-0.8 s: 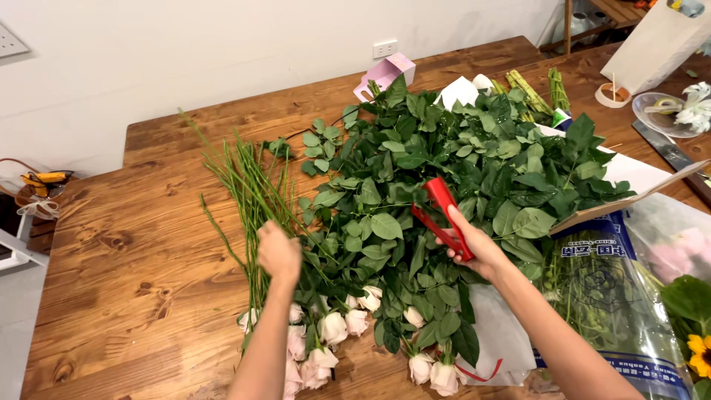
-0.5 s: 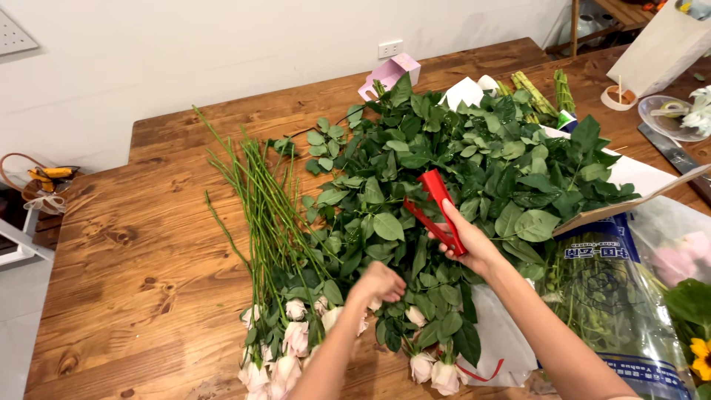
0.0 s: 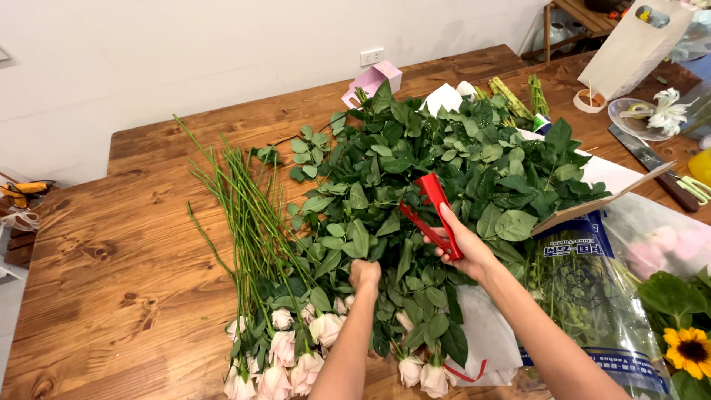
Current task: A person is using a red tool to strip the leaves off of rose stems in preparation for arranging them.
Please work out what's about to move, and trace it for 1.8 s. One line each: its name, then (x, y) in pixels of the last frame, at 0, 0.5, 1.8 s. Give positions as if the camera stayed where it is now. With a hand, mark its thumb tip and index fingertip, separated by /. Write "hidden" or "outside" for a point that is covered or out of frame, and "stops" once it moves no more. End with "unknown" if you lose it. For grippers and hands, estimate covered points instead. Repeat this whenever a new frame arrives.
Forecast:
red stem stripper tool: (434, 216) (426, 200) (424, 187)
pale pink rose with leafy stem: (368, 242) (363, 211) (423, 201)
left hand: (373, 264)/(366, 265) (380, 216)/(366, 218) (379, 233)/(377, 230)
right hand: (441, 201)/(423, 233) (440, 185)/(403, 215) (444, 176)/(399, 190)

